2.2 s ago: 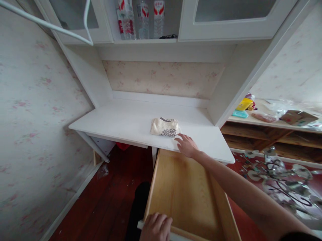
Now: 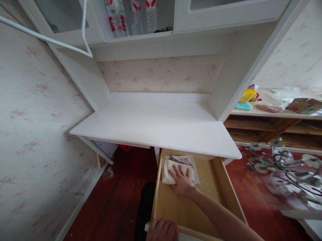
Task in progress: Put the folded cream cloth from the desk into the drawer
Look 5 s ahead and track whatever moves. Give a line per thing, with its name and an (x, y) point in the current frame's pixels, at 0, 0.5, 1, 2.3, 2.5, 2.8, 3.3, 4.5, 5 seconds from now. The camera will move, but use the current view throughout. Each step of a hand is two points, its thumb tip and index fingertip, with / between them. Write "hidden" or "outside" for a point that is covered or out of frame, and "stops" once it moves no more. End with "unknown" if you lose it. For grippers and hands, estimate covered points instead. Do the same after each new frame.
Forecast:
folded cream cloth: (179, 170) (188, 169) (199, 173) (176, 180) (177, 169) (188, 172) (202, 185) (175, 171) (195, 172)
wooden drawer with white front: hidden (195, 196) (197, 200) (194, 202) (194, 202) (193, 201) (198, 203) stops
right hand: (173, 187)/(169, 171) (186, 174)/(182, 167) (199, 179)/(195, 169) (171, 193)/(167, 175) (171, 175)/(168, 163) (187, 175)/(182, 165) (206, 194)/(200, 174) (172, 177)/(169, 166) (193, 174)/(190, 165)

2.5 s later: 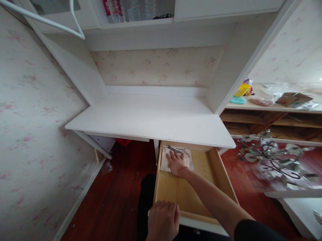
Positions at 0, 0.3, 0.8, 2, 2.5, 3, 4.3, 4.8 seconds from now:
folded cream cloth: (177, 159) (186, 162) (199, 173) (174, 162) (193, 161) (200, 180) (176, 161) (198, 168)
right hand: (170, 165)/(167, 154) (185, 165)/(180, 156) (203, 180)/(198, 163) (171, 167)/(168, 157) (191, 164)/(188, 155) (206, 188)/(198, 174) (174, 164)/(174, 155) (202, 177)/(198, 166)

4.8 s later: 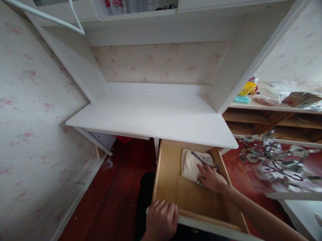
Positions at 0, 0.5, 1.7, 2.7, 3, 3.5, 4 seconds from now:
folded cream cloth: (198, 168) (198, 191) (194, 163) (177, 181) (176, 161) (198, 163) (199, 191)
right hand: (202, 176)/(199, 165) (201, 205)/(193, 183) (191, 167)/(190, 155) (174, 194)/(171, 172) (171, 171)/(170, 157) (198, 173)/(195, 160) (206, 210)/(195, 190)

